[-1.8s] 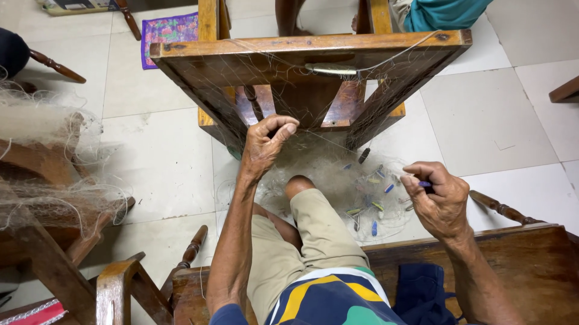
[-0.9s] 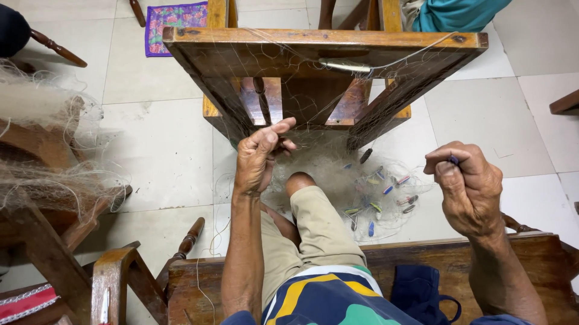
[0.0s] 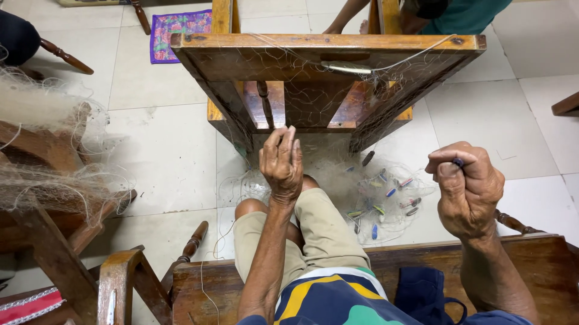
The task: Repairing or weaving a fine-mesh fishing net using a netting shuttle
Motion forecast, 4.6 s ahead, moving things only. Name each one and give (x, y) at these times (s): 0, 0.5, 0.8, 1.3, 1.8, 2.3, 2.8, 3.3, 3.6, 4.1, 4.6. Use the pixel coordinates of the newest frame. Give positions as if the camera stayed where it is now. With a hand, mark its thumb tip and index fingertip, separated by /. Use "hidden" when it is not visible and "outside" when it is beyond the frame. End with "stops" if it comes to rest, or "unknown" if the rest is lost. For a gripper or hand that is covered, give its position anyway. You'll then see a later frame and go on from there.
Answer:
blue netting shuttle: (458, 163) (455, 166) (444, 180) (381, 207) (392, 168) (361, 149) (321, 147) (320, 146) (324, 145) stops
fine-mesh fishing net: (318, 137) (321, 136) (325, 135) (325, 135) (321, 135) (321, 133) (320, 129) (321, 124) stops
left hand: (294, 138)/(291, 128) (310, 125)/(308, 112) (309, 118)/(312, 108) (313, 117)/(313, 108) (302, 109)/(311, 110) (301, 107)/(310, 105) (299, 107)/(308, 109) (306, 114)/(308, 114) (309, 115)/(309, 119) (306, 109)/(310, 115) (307, 107)/(315, 112)
right hand: (448, 163)/(436, 156) (444, 167)/(434, 157) (434, 181)/(418, 175) (375, 206)/(362, 193) (390, 171)/(376, 162) (365, 156)/(361, 152) (320, 145)/(318, 143) (319, 136)/(319, 133) (322, 137)/(324, 133) (323, 139)/(326, 135) (324, 132)/(327, 129)

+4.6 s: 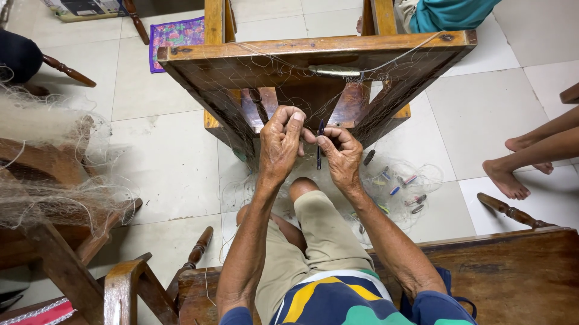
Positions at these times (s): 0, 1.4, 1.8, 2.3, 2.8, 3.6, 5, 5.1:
blue netting shuttle: (319, 144) (319, 141) (319, 136) (324, 139) (352, 129) (359, 160) (346, 158) (346, 158)
left hand: (299, 112)/(307, 116) (300, 117)/(307, 122) (298, 119)/(305, 123) (301, 118)/(307, 123) (303, 120)/(309, 124) (301, 120)/(305, 125) (294, 121)/(299, 126) (295, 121)/(301, 126)
right hand: (320, 135)/(323, 132) (320, 131)/(322, 128) (318, 131)/(321, 128) (323, 133)/(334, 121) (365, 125)/(361, 122) (377, 147)/(364, 143) (354, 142)/(354, 137) (358, 144)/(357, 139)

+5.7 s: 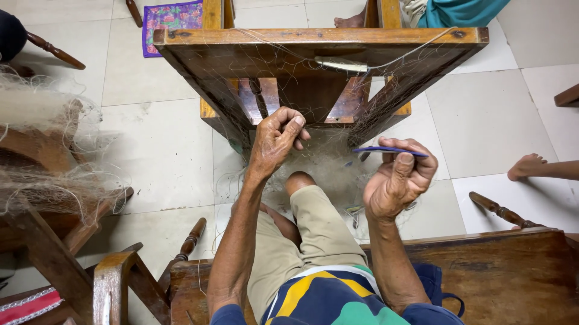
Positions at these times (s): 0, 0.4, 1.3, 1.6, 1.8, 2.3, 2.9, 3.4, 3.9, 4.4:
blue netting shuttle: (390, 151) (389, 189) (336, 132) (341, 122) (347, 120) (359, 134) (367, 139) (363, 124) (368, 136) (395, 179)
fine-mesh fishing net: (318, 130) (317, 131) (311, 127) (315, 124) (317, 123) (317, 123) (317, 122) (318, 119) (318, 121) (330, 125)
left hand: (301, 117)/(306, 123) (308, 120)/(311, 125) (296, 122)/(298, 123) (298, 117)/(301, 117) (294, 114)/(298, 115) (289, 112)/(292, 113) (287, 111)/(289, 113) (287, 107)/(288, 109) (284, 108)/(285, 110) (305, 115)/(305, 121)
right hand: (410, 154)/(412, 150) (391, 205)/(409, 206) (321, 136)/(325, 123) (327, 127)/(328, 118) (334, 122)/(333, 116) (346, 131)/(344, 130) (355, 133)/(352, 136) (352, 119)/(349, 121) (358, 128)/(354, 135) (382, 167)/(381, 172)

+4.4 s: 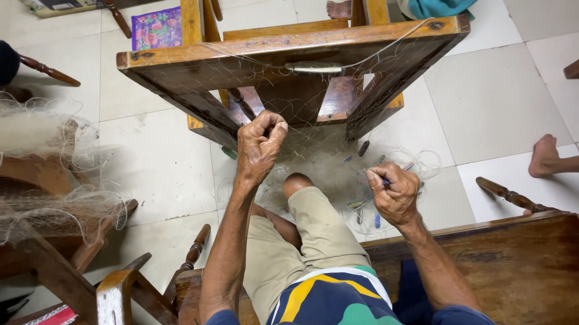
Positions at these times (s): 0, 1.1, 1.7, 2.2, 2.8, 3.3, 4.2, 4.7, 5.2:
blue netting shuttle: (385, 181) (325, 213) (330, 208) (337, 206) (339, 201) (351, 190) (345, 154) (346, 149) (325, 153)
fine-mesh fishing net: (311, 132) (306, 136) (300, 136) (298, 138) (296, 141) (297, 144) (312, 144) (305, 147) (307, 146)
left hand: (285, 125)/(286, 130) (277, 122)/(281, 119) (260, 133)/(258, 116) (248, 157)/(238, 141) (320, 170)/(322, 156) (301, 169)/(304, 163) (303, 174)/(306, 170) (298, 174)/(301, 168) (298, 175)/(302, 171)
right hand: (371, 170)/(370, 175) (309, 207)/(304, 199) (315, 203)/(310, 195) (322, 201)/(318, 194) (328, 197)/(322, 190) (340, 188)/(334, 180) (340, 152)/(339, 146) (340, 145)/(340, 143) (323, 150)/(321, 147)

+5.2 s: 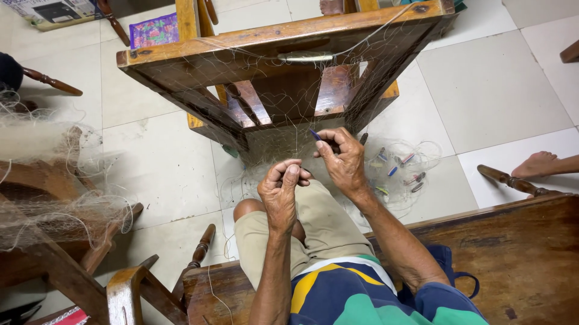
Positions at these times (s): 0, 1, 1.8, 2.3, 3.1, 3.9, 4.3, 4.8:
blue netting shuttle: (322, 142) (316, 152) (444, 166) (349, 151) (331, 162) (421, 153) (325, 144) (315, 127)
fine-mesh fishing net: (303, 135) (300, 135) (374, 150) (309, 136) (303, 136) (295, 136) stops
left hand: (296, 164)/(300, 160) (307, 169)/(307, 166) (310, 192)/(308, 182) (287, 173)/(286, 164) (313, 158)/(317, 151) (298, 159)/(300, 155) (296, 156)/(299, 152) (303, 161)/(304, 156)
right hand: (319, 139)/(317, 136) (303, 153)/(304, 145) (432, 154)/(435, 159) (333, 147)/(334, 145) (316, 157)/(317, 158) (417, 156)/(400, 157) (338, 137)/(334, 142) (317, 126)/(318, 123)

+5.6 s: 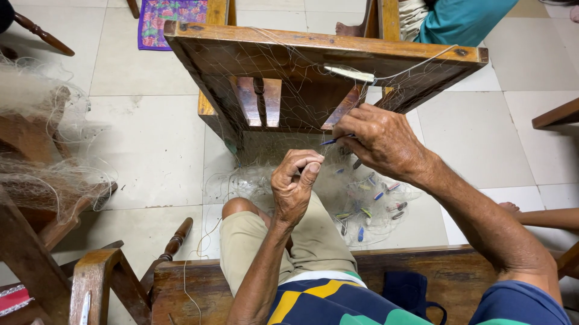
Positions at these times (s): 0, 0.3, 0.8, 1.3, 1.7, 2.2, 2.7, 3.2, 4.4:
blue netting shuttle: (334, 141) (330, 143) (326, 147) (324, 149) (334, 148) (354, 182) (376, 220) (368, 204) (355, 227)
left hand: (317, 161)/(321, 161) (312, 158)/(320, 159) (303, 147)/(310, 150) (310, 146)/(315, 147) (318, 145)/(323, 149) (321, 153)/(324, 154) (320, 151)/(321, 151) (309, 133)/(310, 128) (325, 121)/(324, 130)
right hand: (337, 138)/(342, 138) (331, 140)/(338, 137) (329, 143)/(334, 145) (320, 155)/(314, 141) (329, 149)/(328, 144) (349, 198)/(358, 201) (373, 219)/(370, 216) (362, 202)/(358, 198) (337, 228)/(334, 233)

